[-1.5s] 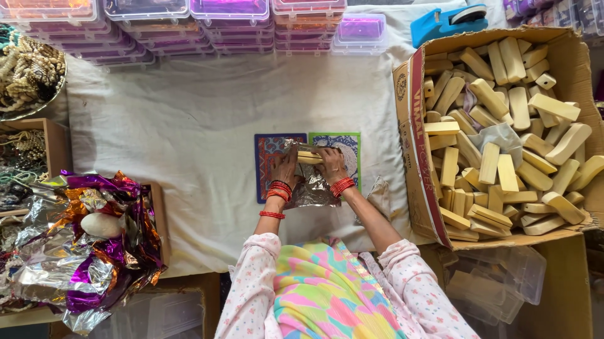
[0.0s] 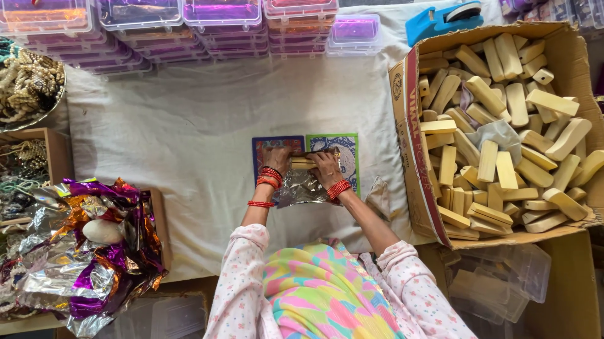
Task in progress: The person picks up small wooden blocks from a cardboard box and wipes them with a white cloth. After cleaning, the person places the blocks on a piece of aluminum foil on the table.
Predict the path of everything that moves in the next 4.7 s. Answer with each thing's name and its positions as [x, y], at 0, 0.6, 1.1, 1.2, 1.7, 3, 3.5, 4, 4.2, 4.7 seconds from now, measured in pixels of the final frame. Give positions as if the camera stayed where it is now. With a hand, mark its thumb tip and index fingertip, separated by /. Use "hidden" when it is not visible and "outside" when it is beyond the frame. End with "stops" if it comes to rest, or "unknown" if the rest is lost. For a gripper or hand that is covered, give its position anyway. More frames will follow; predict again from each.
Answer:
silver and copper foil sheet: [303, 183] [303, 185] [309, 192] [309, 193] [308, 195] [308, 194] [307, 191] [315, 187] [314, 191] [315, 196]
left hand: [289, 155]/[292, 153] [287, 162]/[296, 153] [288, 160]/[294, 155] [286, 161]/[294, 155] [286, 162]/[292, 156] [306, 163]/[305, 161] [306, 171]/[302, 166] [304, 174]/[305, 167] [305, 170]/[305, 165] [313, 173]/[309, 163]
right hand: [312, 170]/[307, 155] [315, 174]/[303, 165] [330, 200]/[321, 200] [326, 183]/[315, 178] [310, 174]/[304, 152] [314, 169]/[309, 164] [315, 179]/[312, 172] [314, 220]/[310, 206] [322, 179]/[315, 169] [320, 171]/[314, 162]

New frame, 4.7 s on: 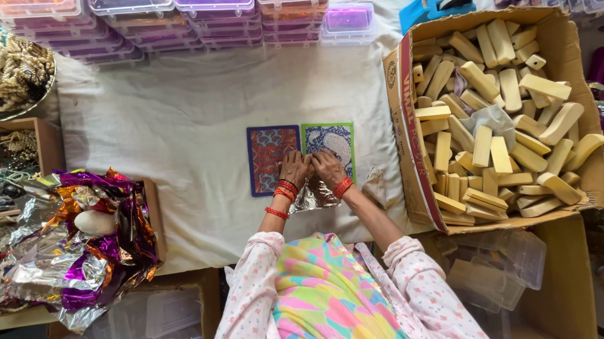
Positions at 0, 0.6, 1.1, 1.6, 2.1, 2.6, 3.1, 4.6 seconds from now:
left hand: [310, 166]/[307, 155] [292, 175]/[291, 155] [302, 169]/[299, 154] [301, 169]/[300, 158] [300, 168]/[299, 159] [297, 169]/[298, 164] [301, 166]/[302, 163] [309, 189]/[308, 172]
right hand: [317, 163]/[312, 154] [317, 161]/[310, 152] [317, 162]/[310, 152] [318, 163]/[310, 152] [321, 172]/[319, 145] [324, 175]/[323, 142] [318, 169]/[310, 163] [320, 179]/[315, 167]

